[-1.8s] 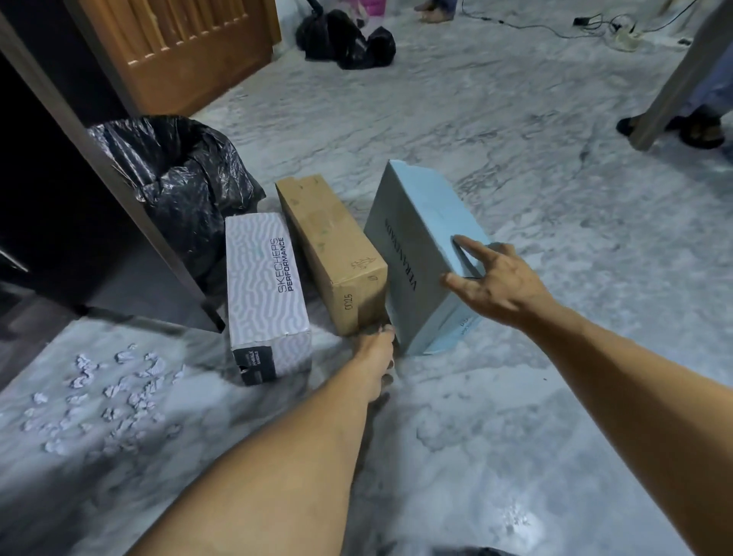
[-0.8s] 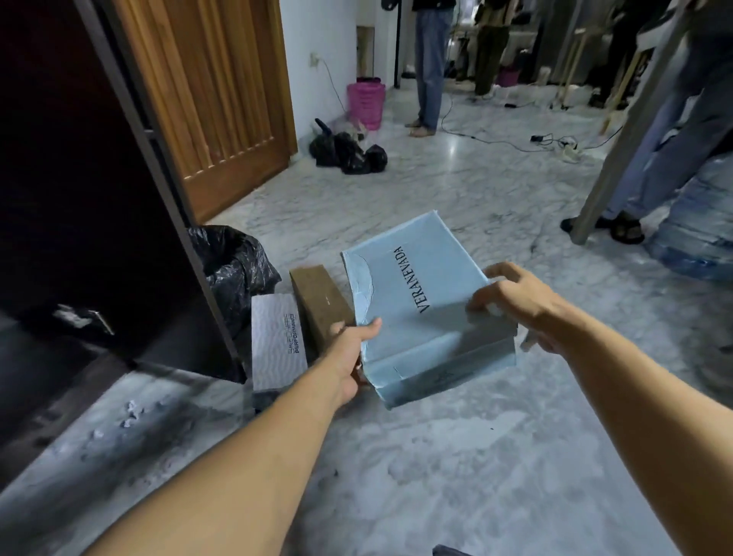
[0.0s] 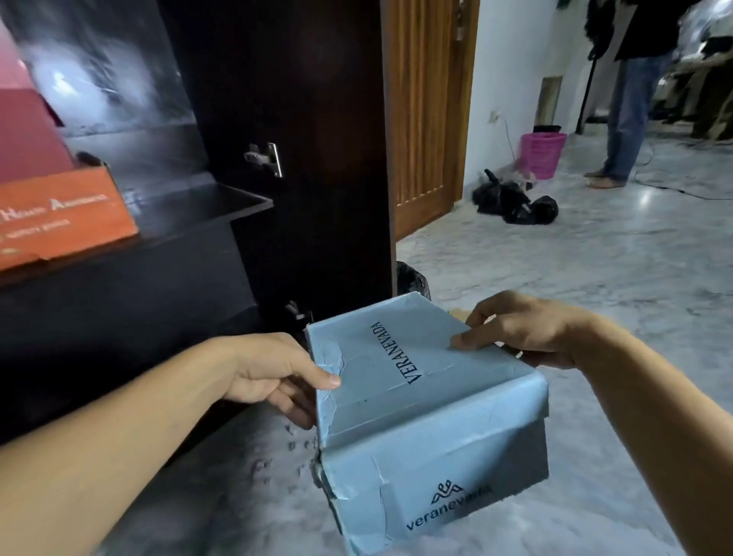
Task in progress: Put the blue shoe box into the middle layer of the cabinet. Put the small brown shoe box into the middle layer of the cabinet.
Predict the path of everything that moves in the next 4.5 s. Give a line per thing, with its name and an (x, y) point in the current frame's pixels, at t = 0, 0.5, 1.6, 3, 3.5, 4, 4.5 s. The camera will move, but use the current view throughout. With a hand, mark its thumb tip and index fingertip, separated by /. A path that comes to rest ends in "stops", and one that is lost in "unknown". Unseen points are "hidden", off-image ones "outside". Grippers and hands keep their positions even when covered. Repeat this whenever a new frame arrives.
light blue Veranevada shoe box: (426, 418) (263, 254) (202, 190) (187, 183) stops
small brown shoe box: (460, 315) (460, 315) (460, 315) (460, 315) (457, 361) (491, 379) (527, 414)
left hand: (333, 394)/(338, 398) (156, 223)/(157, 222) (173, 184)/(150, 171) (437, 416)/(422, 397) (454, 401)/(464, 392) (486, 407)/(476, 404) (519, 424)/(508, 421)
right hand: (450, 346)/(467, 346) (275, 189)/(280, 199) (226, 174)/(219, 162) (468, 376)/(465, 370) (468, 387)/(484, 372) (531, 406)/(537, 378) (562, 440)/(572, 426)

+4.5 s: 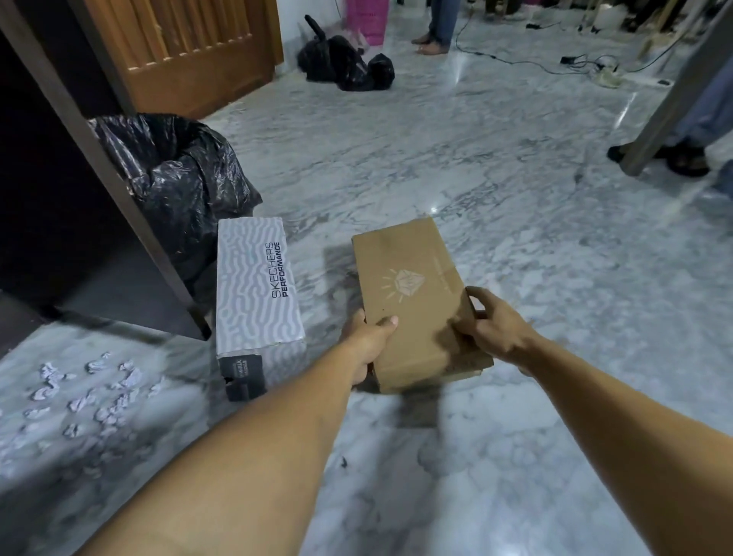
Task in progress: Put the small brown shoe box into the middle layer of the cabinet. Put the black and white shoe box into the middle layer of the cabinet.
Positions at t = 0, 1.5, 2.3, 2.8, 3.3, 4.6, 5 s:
black and white Skechers shoe box: (259, 304) (259, 304) (259, 304) (259, 304) (259, 304) (259, 304) (242, 291)
left hand: (398, 318)/(382, 317) (386, 383)/(71, 296) unknown
right hand: (452, 322)/(458, 300) (646, 348)/(478, 109) unknown

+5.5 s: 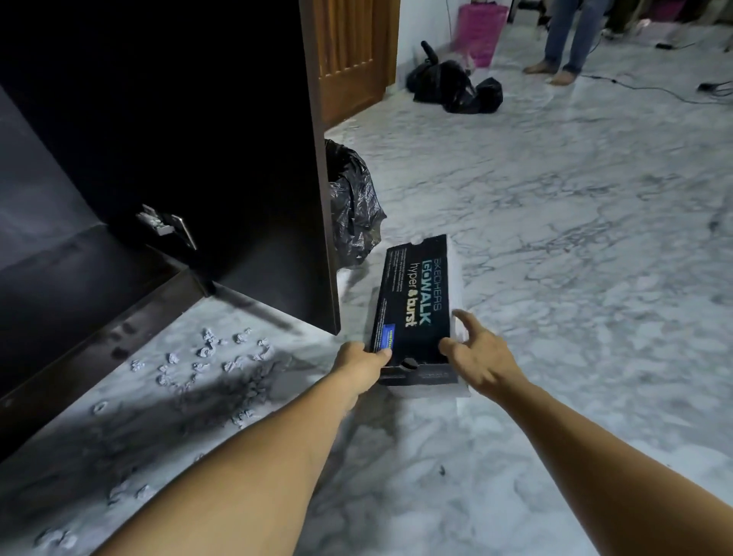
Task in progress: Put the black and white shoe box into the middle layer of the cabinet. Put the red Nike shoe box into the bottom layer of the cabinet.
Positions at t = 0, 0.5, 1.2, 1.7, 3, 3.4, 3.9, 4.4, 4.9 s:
black and white Skechers shoe box: (417, 310) (454, 341) hidden hidden hidden hidden hidden hidden hidden
left hand: (390, 350)/(380, 355) (437, 375)/(411, 346) outside/(663, 472) unknown
right hand: (442, 340)/(452, 314) (466, 367)/(470, 334) outside/(718, 317) unknown

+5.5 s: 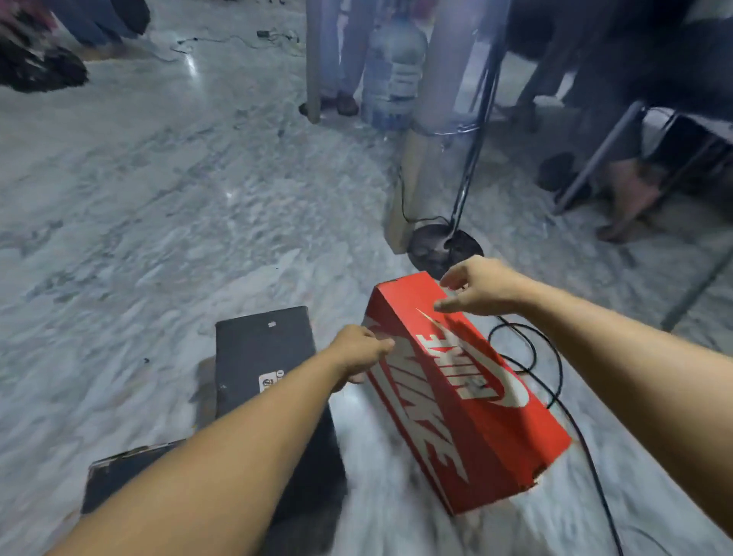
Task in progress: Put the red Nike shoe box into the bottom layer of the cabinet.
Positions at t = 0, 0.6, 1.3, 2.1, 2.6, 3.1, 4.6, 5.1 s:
red Nike shoe box: (460, 390) (465, 386) (451, 296) (16, 316) outside outside hidden hidden
left hand: (393, 342)/(381, 349) (397, 391)/(399, 393) (398, 318)/(408, 325) outside/(29, 340) outside outside unknown
right hand: (432, 308)/(441, 289) (462, 378)/(463, 310) (485, 265)/(481, 243) (70, 224)/(142, 223) outside outside outside outside

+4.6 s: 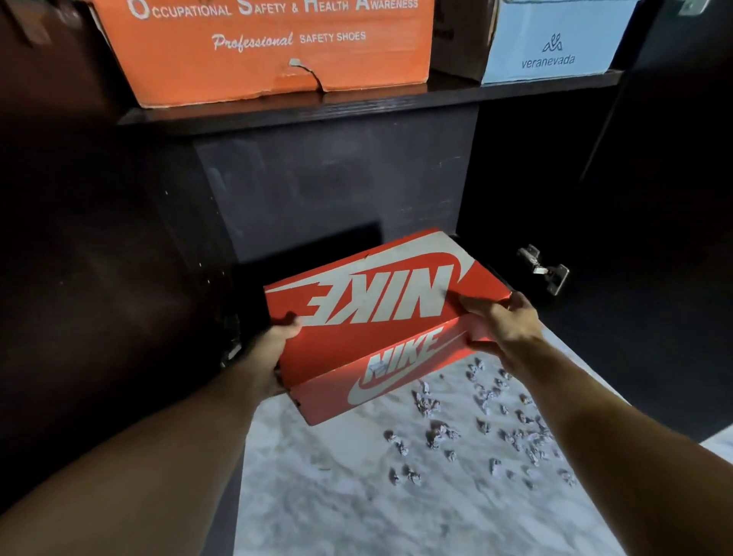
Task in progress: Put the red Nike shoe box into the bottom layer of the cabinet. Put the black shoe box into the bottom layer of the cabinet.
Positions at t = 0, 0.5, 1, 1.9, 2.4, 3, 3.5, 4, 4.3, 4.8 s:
red Nike shoe box: (384, 321) (343, 302) (331, 283) (321, 298) stops
right hand: (456, 299)/(481, 296) (413, 283)/(418, 283) (396, 282)/(397, 262) (458, 313)/(456, 288) outside unknown

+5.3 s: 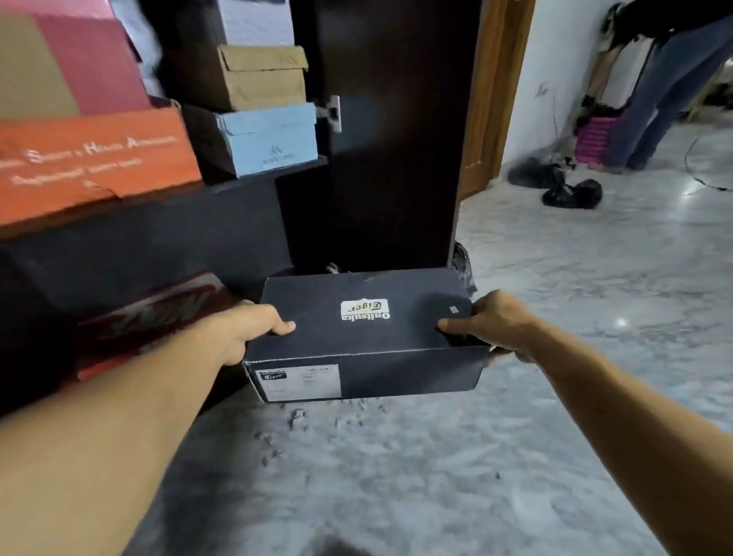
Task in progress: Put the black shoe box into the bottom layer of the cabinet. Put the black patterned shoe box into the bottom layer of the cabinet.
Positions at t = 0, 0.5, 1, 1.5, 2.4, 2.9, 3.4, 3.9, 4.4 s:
black Onitsuka Tiger shoe box: (366, 332) (230, 291) (159, 284) (142, 285) (146, 298) stops
black patterned Foamies shoe box: outside outside outside outside outside outside outside outside (254, 453)
left hand: (293, 333)/(279, 321) (187, 301)/(161, 301) (132, 300)/(99, 289) (116, 303)/(87, 298) (227, 349)/(200, 361) (292, 541)/(246, 549) outside outside (134, 463)/(136, 487)
right hand: (437, 326)/(457, 330) (291, 276)/(307, 270) (208, 272)/(220, 263) (186, 268)/(197, 259) (248, 313)/(263, 320) (352, 478)/(376, 467) outside (374, 532)/(392, 516) (309, 356)/(327, 361)

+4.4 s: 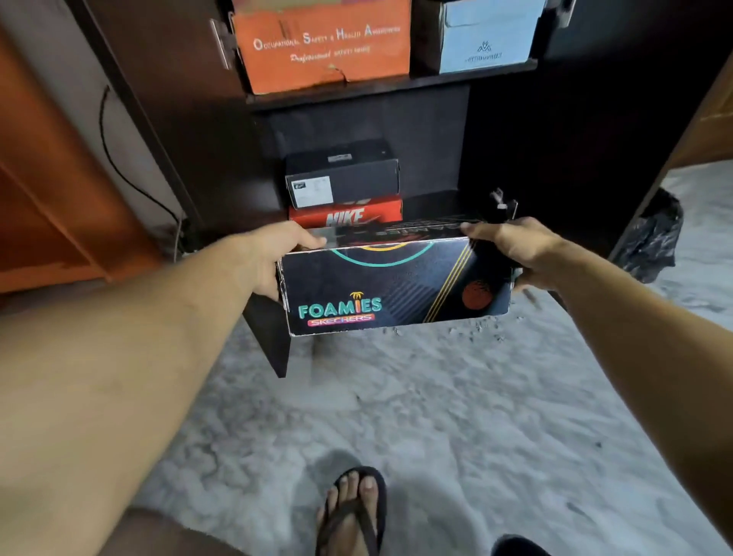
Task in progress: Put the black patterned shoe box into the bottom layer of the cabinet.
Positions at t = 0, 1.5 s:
black patterned Foamies shoe box: (395, 281) (345, 134)
left hand: (329, 247)/(326, 262) (315, 141)/(304, 129)
right hand: (459, 226)/(470, 243) (377, 133)/(387, 115)

